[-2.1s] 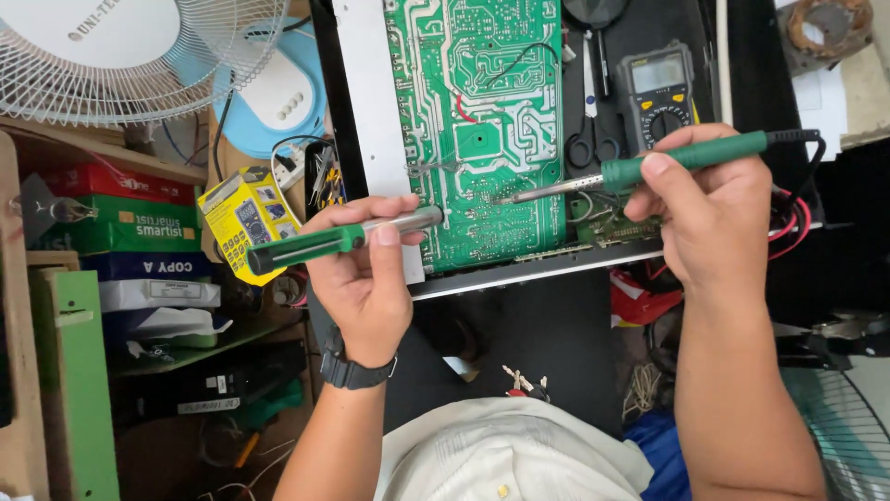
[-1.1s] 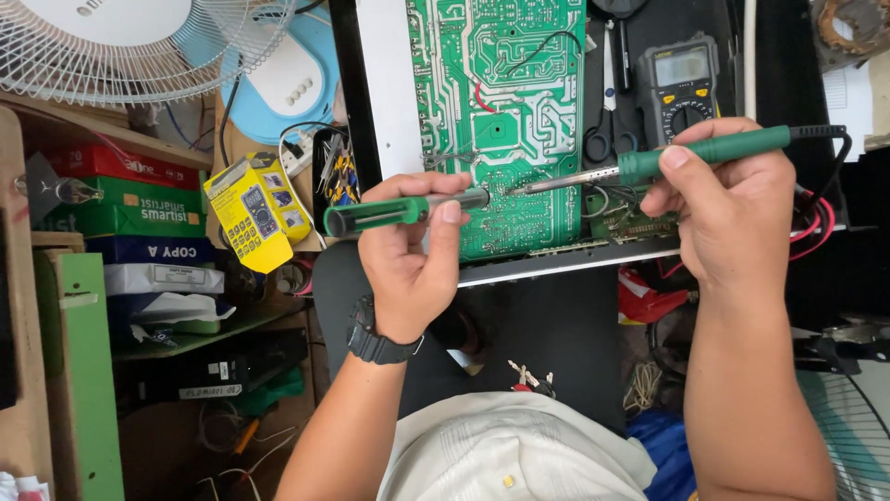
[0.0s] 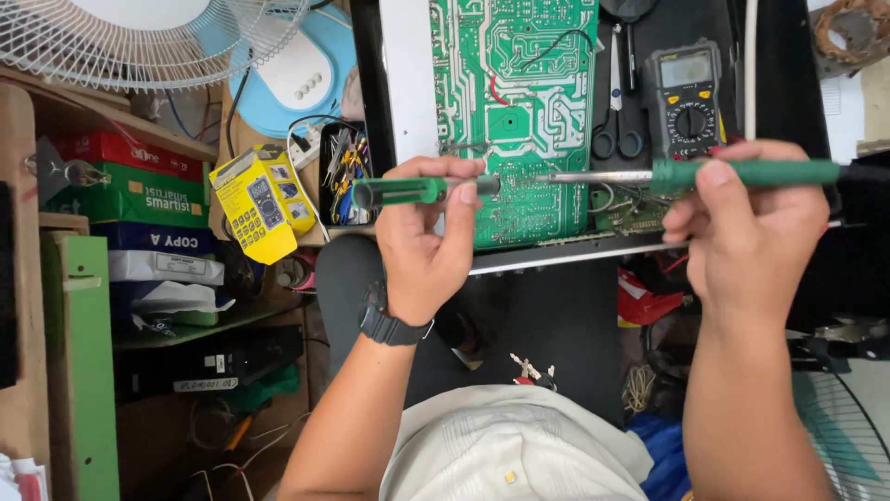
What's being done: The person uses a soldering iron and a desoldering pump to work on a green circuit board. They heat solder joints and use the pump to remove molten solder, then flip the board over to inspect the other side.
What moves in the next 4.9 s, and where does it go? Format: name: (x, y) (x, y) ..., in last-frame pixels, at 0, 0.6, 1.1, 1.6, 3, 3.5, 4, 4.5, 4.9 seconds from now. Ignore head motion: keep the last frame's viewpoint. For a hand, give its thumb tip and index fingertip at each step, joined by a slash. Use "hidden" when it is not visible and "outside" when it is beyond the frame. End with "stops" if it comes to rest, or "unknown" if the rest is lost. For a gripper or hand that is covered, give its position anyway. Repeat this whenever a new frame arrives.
green-handled soldering iron: (673, 175) (650, 210) (645, 212) stops
green and silver desoldering pump: (431, 189) (425, 187) (428, 185) (429, 187) (433, 186) (432, 185) (441, 185) (450, 183) (444, 187)
left hand: (465, 189)/(458, 171) (457, 188)/(454, 173) (458, 188)/(452, 172) (460, 190)/(454, 174) (464, 188)/(459, 174) (466, 189)/(458, 173) (476, 187)/(472, 170) (485, 186)/(478, 169) (478, 187)/(477, 172)
right hand: (710, 160)/(724, 158) (683, 206)/(685, 219) (677, 210)/(678, 219) (674, 207)/(677, 217) (675, 202)/(677, 209) (679, 205)/(680, 214) (677, 208)/(678, 216) stops

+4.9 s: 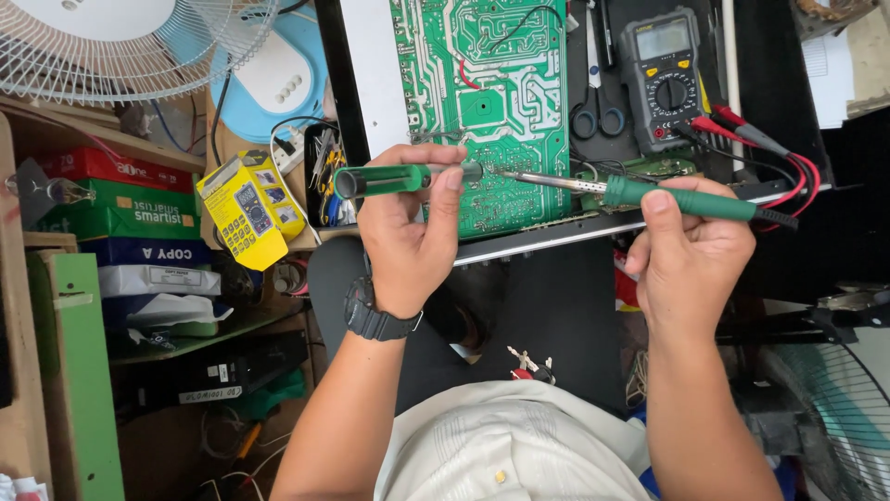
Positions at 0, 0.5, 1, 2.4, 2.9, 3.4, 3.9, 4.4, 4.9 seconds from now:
green-handled soldering iron: (624, 192) (622, 193) (622, 193) (643, 97) (630, 91) (617, 94) (614, 94) (614, 109) (638, 126)
green and silver desoldering pump: (414, 177) (410, 177) (409, 177) (389, 178) stops
left hand: (449, 174)/(448, 159) (445, 174)/(441, 158) (445, 174)/(442, 160) (420, 170)/(414, 160) stops
right hand: (657, 189)/(663, 193) (656, 188)/(663, 192) (657, 187)/(662, 194) (679, 50)/(685, 59) (663, 51)/(670, 58) (648, 50)/(655, 62) (643, 52)/(653, 62) (648, 72)/(663, 68) (673, 93)/(677, 107)

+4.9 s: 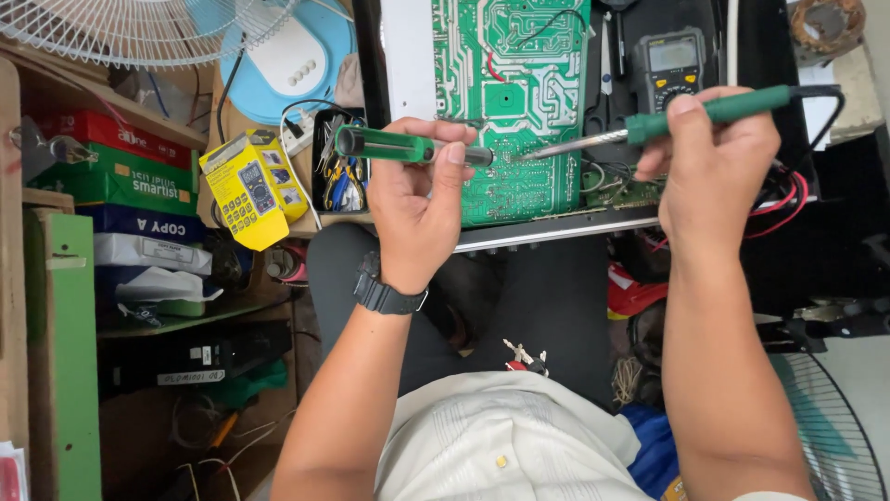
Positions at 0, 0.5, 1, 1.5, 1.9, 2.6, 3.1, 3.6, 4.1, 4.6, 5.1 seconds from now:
green-handled soldering iron: (647, 127) (641, 130) (652, 156) (643, 172) (643, 143) (635, 147) (634, 149) (631, 160) stops
right hand: (682, 97)/(685, 111) (677, 100)/(682, 111) (696, 131)/(694, 146) (681, 158)/(683, 167) (681, 120)/(686, 128) (672, 123)/(675, 134) (668, 125)/(674, 135) (667, 142)/(679, 151) stops

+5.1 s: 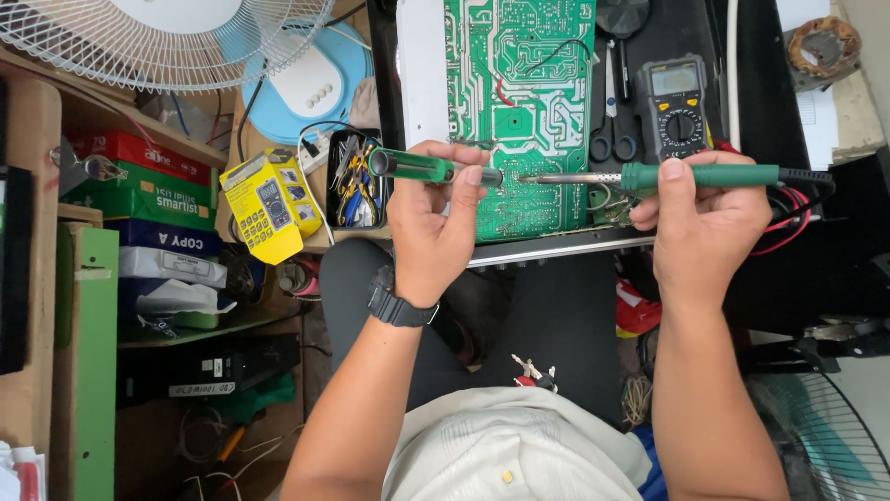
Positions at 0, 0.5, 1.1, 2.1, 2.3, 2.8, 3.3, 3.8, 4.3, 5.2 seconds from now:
green-handled soldering iron: (640, 178) (643, 176) (641, 179) (644, 171) (645, 171) (643, 169) (642, 169) (658, 163) (646, 169) (642, 167)
right hand: (675, 159)/(685, 170) (680, 158)/(690, 167) (675, 163)/(687, 171) (677, 151)/(680, 165) (678, 149)/(682, 165) (674, 150)/(683, 160) (672, 153)/(681, 160) (695, 147)/(699, 152) (678, 151)/(688, 158) (675, 144)/(680, 156)

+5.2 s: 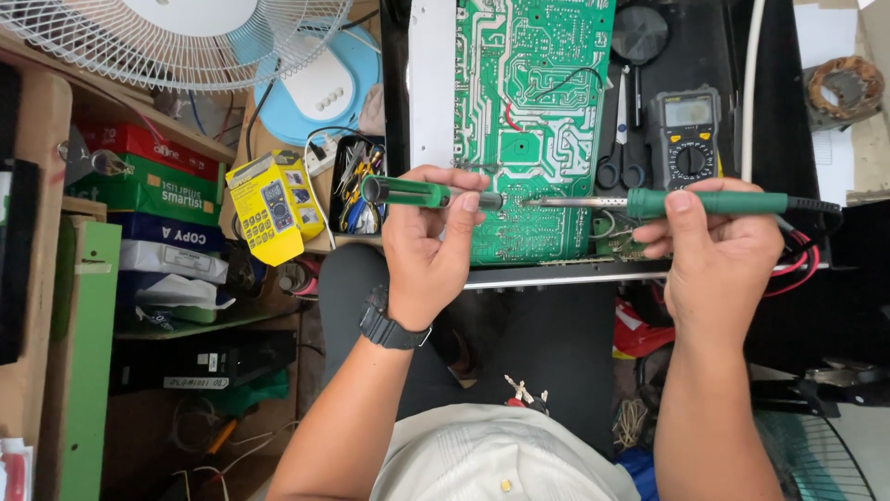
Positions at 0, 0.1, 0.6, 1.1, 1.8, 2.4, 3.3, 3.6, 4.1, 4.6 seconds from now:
green-handled soldering iron: (645, 203) (644, 202) (645, 198) (659, 199) (649, 200) (666, 213) (655, 205) stops
green and silver desoldering pump: (437, 195) (436, 196) (433, 197) (437, 194) (435, 195) (405, 183) (386, 211) (388, 212) (401, 201) (403, 204)
left hand: (469, 196)/(467, 182) (468, 196)/(467, 184) (466, 201)/(459, 184) (468, 200)/(458, 183) (468, 197)/(460, 185) (415, 174)/(409, 157) (464, 210)/(401, 233) (406, 198)/(412, 219) (408, 176)/(426, 208) (411, 177)/(440, 201)
right hand: (681, 184)/(685, 195) (678, 183)/(682, 197) (679, 182)/(688, 192) (696, 183)/(697, 194) (687, 183)/(694, 194) (710, 197)/(707, 197) (695, 189)/(700, 197) (692, 186)/(694, 197) (692, 186)/(694, 195) (685, 185)/(694, 192)

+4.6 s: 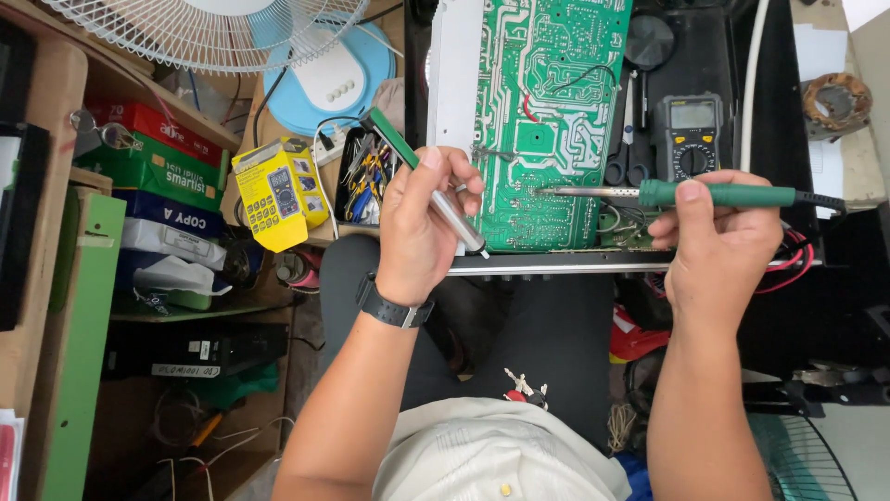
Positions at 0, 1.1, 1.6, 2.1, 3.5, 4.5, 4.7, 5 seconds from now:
green and silver desoldering pump: (426, 181) (429, 181) (436, 178) (431, 161) (428, 166) stops
left hand: (435, 154)/(461, 180) (435, 155)/(447, 188) (436, 147)/(474, 170) (458, 177)/(442, 156) (461, 176)/(442, 153) (467, 174)/(456, 158) stops

